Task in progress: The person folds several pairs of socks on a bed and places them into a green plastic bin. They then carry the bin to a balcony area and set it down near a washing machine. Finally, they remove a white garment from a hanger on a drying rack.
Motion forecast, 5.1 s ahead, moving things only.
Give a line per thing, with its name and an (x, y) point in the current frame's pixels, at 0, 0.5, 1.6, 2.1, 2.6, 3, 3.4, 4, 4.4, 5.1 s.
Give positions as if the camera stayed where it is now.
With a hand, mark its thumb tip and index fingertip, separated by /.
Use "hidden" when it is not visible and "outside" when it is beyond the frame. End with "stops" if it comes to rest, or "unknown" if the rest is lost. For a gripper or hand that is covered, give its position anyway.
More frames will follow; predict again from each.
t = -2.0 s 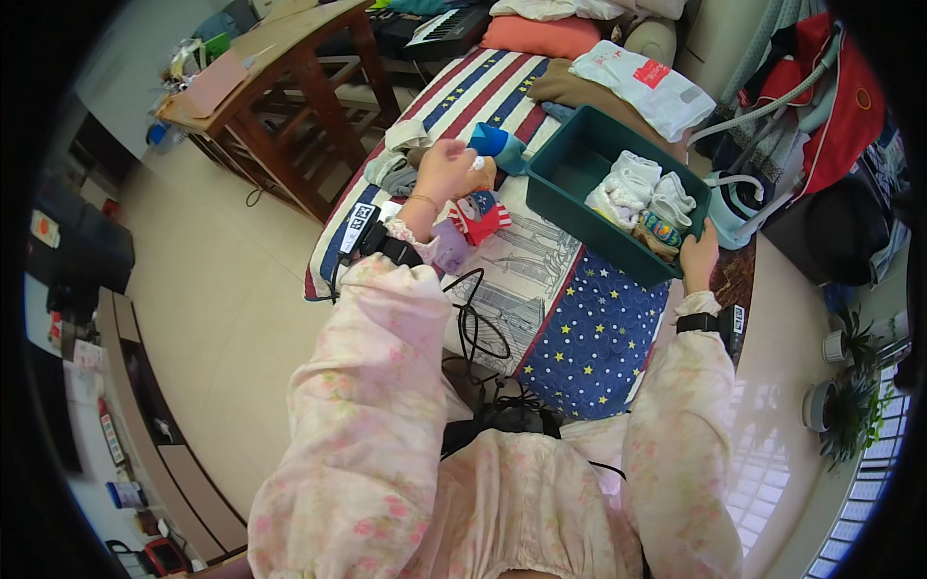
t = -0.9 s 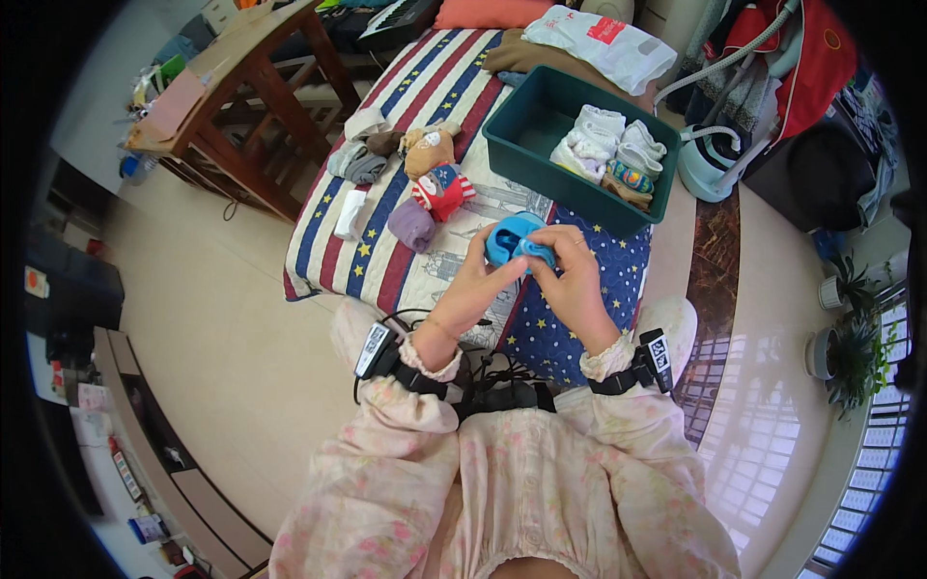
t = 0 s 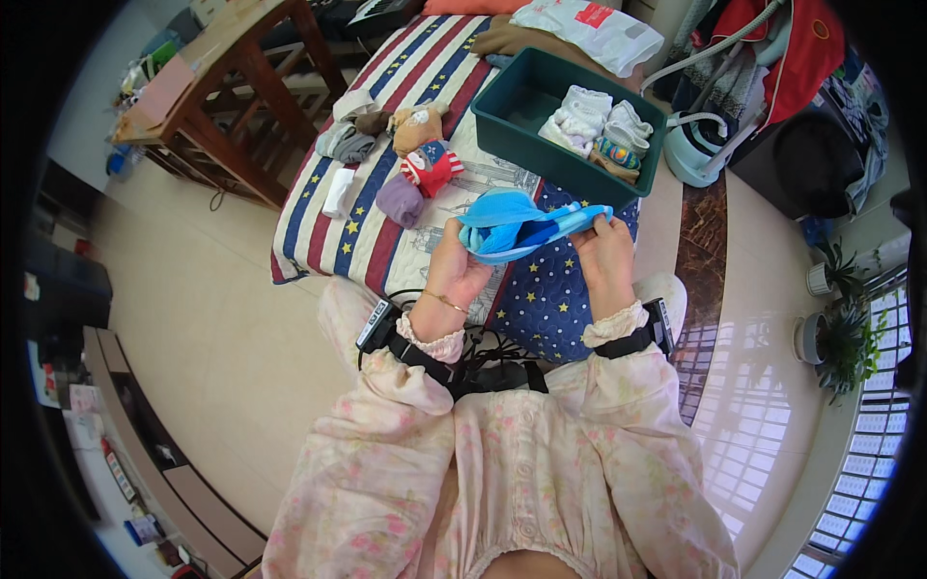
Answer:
blue striped sock: (556, 223) (595, 226) (628, 201) (608, 237) (583, 246) (555, 252) (553, 254) (554, 260) (555, 261) (563, 265)
blue striped sock: (500, 226) (461, 240) (419, 192) stops
left hand: (465, 218)/(480, 213) (434, 206)/(460, 209) (392, 138)/(373, 113) (520, 228)/(533, 233) (494, 232)/(499, 234) (498, 251)/(491, 238) (520, 267)/(492, 262) (481, 262)/(476, 265) (496, 304)/(489, 292) (528, 259)/(525, 243)
right hand: (598, 210)/(595, 208) (657, 216)/(648, 208) (698, 186)/(676, 163) (734, 217)/(724, 209) (687, 231)/(681, 235) (618, 254)/(618, 257) (593, 247)/(605, 228) (496, 285)/(508, 240) (522, 267)/(534, 229) (584, 244)/(593, 236)

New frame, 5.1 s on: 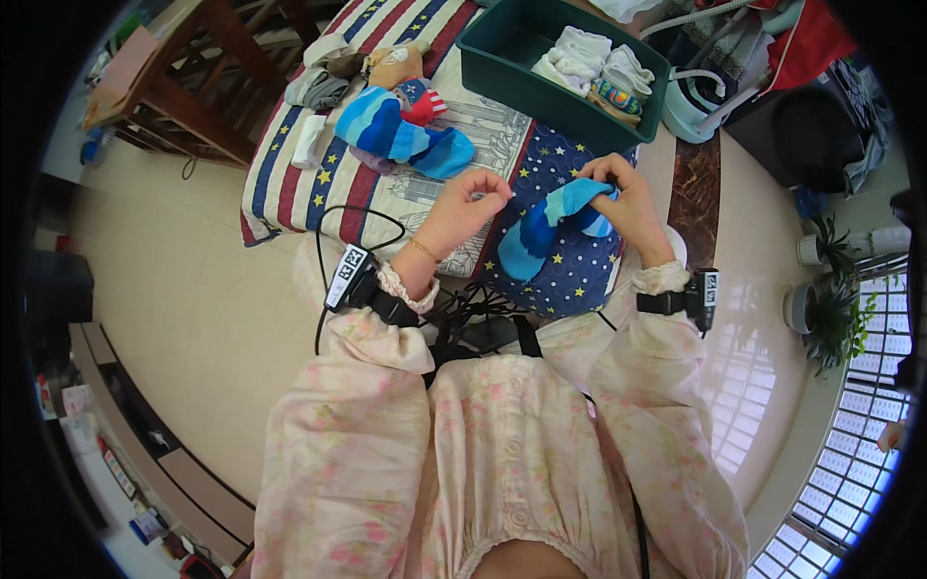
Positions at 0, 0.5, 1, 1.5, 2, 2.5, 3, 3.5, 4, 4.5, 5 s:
blue striped sock: (558, 213) (571, 238) (536, 220) (518, 207) (512, 211) (528, 198) (526, 201) (520, 194) (515, 197) (509, 196) (503, 205)
left hand: (519, 205)/(515, 187) (564, 216)/(559, 227) (508, 221)/(474, 218) (484, 210)/(463, 209) (456, 198)/(442, 203) (462, 222)/(469, 197) (488, 217)/(492, 195) (447, 203)/(427, 186) (428, 182)/(417, 182) (543, 222)/(540, 213) (532, 229)/(534, 234)
right hand: (581, 191)/(592, 182) (583, 207)/(587, 208) (592, 224)/(592, 220) (501, 229)/(495, 193) (499, 239)/(496, 192) (587, 205)/(574, 184) (552, 203)/(556, 176) (509, 233)/(512, 216) (516, 238)/(510, 227) (583, 192)/(589, 186) (533, 248)/(540, 218)

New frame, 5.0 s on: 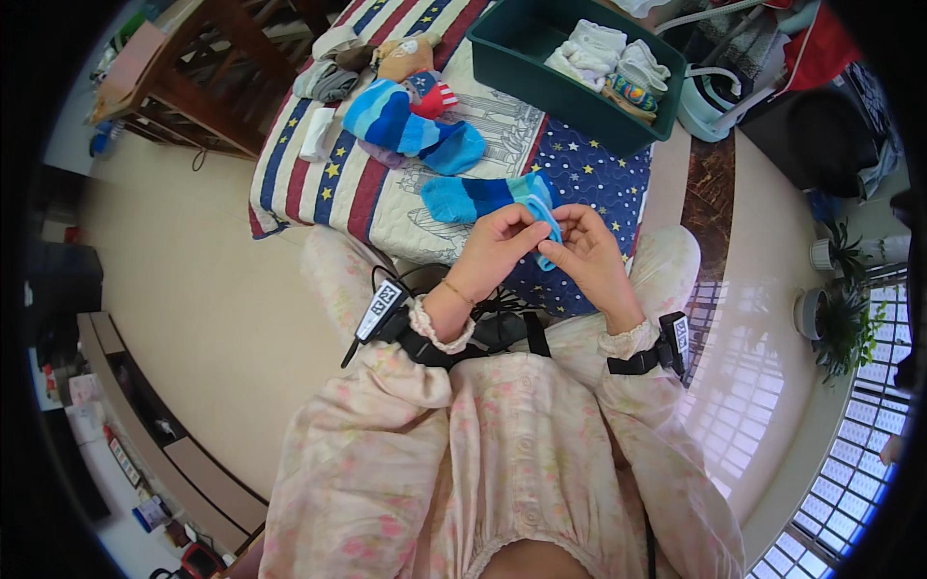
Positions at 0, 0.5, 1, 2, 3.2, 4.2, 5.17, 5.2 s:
blue striped sock: (514, 201) (513, 222) (515, 227) (551, 229) (536, 231) (533, 209) (552, 204) (549, 201)
left hand: (543, 226)/(545, 232) (487, 207)/(504, 211) (497, 223)/(500, 206) (525, 252)/(527, 237) (524, 238)/(521, 229) (432, 168)/(428, 172) (527, 165)/(520, 163) (528, 162)/(521, 160)
right hand: (544, 246)/(552, 216) (582, 211)/(573, 207) (543, 244)/(552, 224) (554, 206)/(570, 173) (549, 210)/(563, 178) (635, 182)/(621, 186) (618, 195)/(619, 192) (617, 188)/(619, 186)

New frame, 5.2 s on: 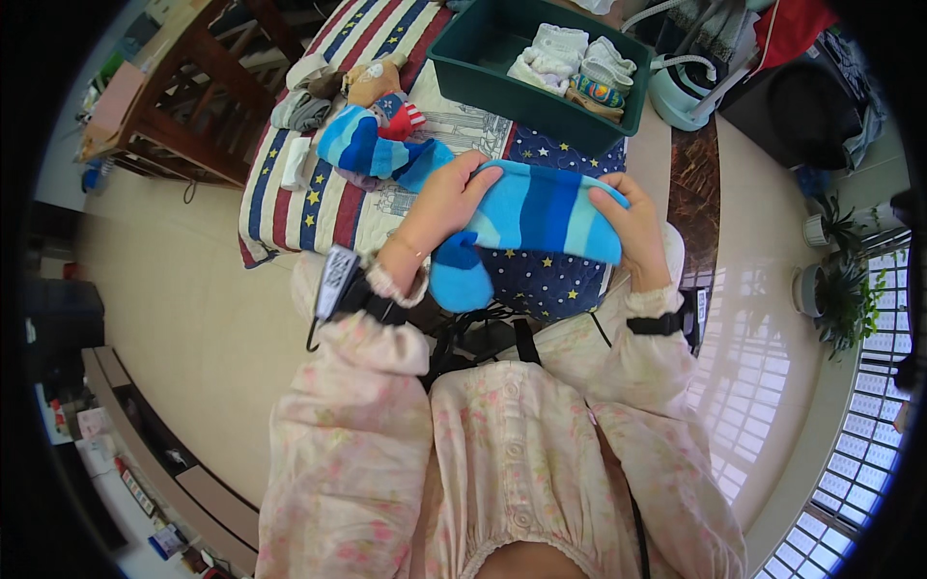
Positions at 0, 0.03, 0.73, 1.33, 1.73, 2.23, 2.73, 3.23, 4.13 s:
blue striped sock: (520, 213) (517, 209) (481, 222) (504, 232) stops
blue striped sock: (378, 152) (378, 152) (378, 152) (451, 187) (466, 195) (468, 196) (479, 199) (512, 206) (509, 214)
left hand: (495, 176)/(490, 174) (497, 173)/(491, 171) (419, 241)/(406, 238) (471, 241)/(459, 220) (452, 203)/(451, 197) (447, 200)/(447, 188) (467, 226)/(462, 200) (504, 257)/(498, 234) (495, 247)/(481, 223)
right hand: (590, 196)/(591, 192) (588, 188)/(591, 186) (475, 236)/(481, 182) (466, 196)/(463, 190) (511, 198)/(497, 194) (497, 199)/(502, 173) (496, 196)/(511, 181) (518, 182)/(523, 163) (508, 196)/(513, 169)

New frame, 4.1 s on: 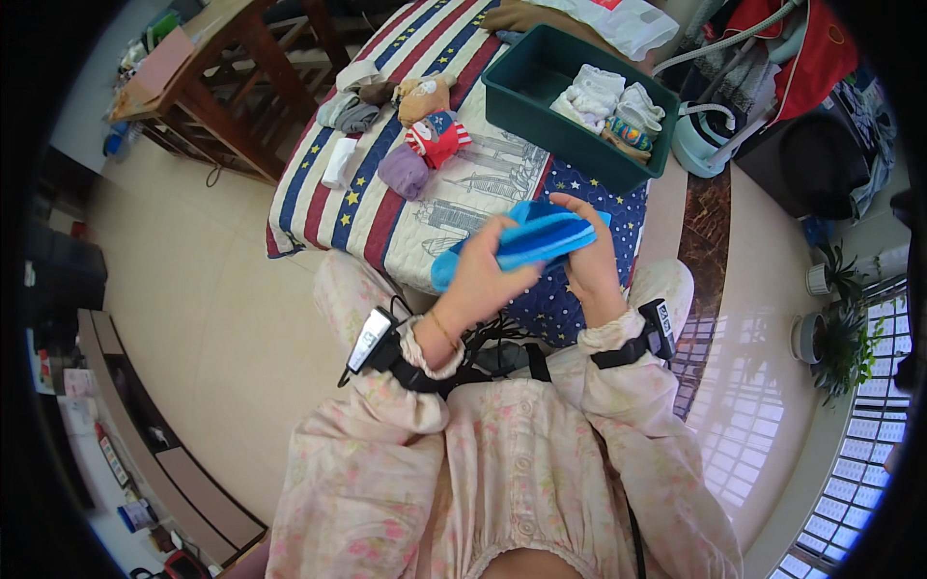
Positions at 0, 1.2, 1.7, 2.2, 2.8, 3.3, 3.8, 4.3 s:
blue striped sock: (543, 237) (543, 247) (511, 232) (518, 194) (524, 222) (528, 218) (532, 219) (534, 223)
left hand: (527, 266)/(517, 243) (506, 220)/(510, 217) (383, 204)/(381, 208) (405, 211)/(401, 202) (527, 241)/(536, 213) (528, 251)/(532, 212) (523, 215)/(512, 185) (519, 195)/(511, 189)
right hand: (544, 221)/(550, 196) (574, 238)/(552, 219) (627, 210)/(618, 216) (638, 211)/(636, 200) (592, 210)/(605, 196) (565, 217)/(582, 193) (589, 199)/(601, 200) (608, 201)/(618, 191)

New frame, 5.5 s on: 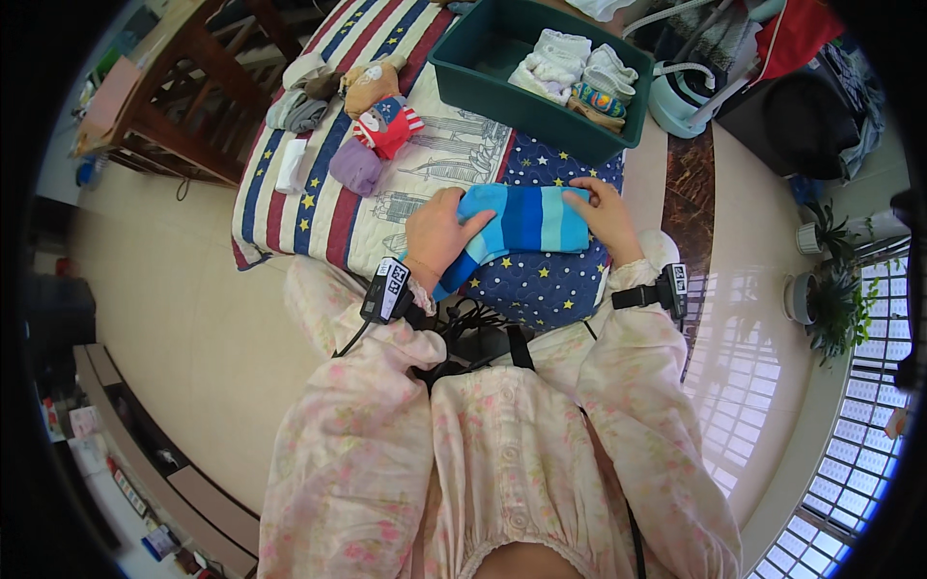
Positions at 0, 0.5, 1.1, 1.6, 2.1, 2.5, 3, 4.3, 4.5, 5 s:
blue striped sock: (504, 232) (514, 252) (498, 229) (487, 222) (499, 222) (505, 221) (487, 198) (496, 181) (497, 175) (508, 211)
blue striped sock: (501, 221) (515, 239) (506, 217) (503, 208) (507, 211) (510, 209) (490, 189) (500, 172) (501, 167) (510, 205)
left hand: (486, 211)/(463, 199) (473, 275)/(482, 251) (417, 227)/(411, 225) (441, 239)/(419, 223) (438, 241)/(427, 230) (441, 254)/(432, 248) (481, 269)/(489, 275) (486, 240)/(481, 216) (484, 223)/(478, 201) (499, 264)/(487, 224)
right hand: (565, 199)/(571, 193) (602, 164)/(601, 164) (474, 262)/(467, 212) (475, 239)/(475, 206) (463, 275)/(439, 224) (573, 209)/(588, 195) (518, 272)/(484, 254) (501, 228)/(513, 205) (494, 232)/(498, 202) (503, 244)/(516, 235)

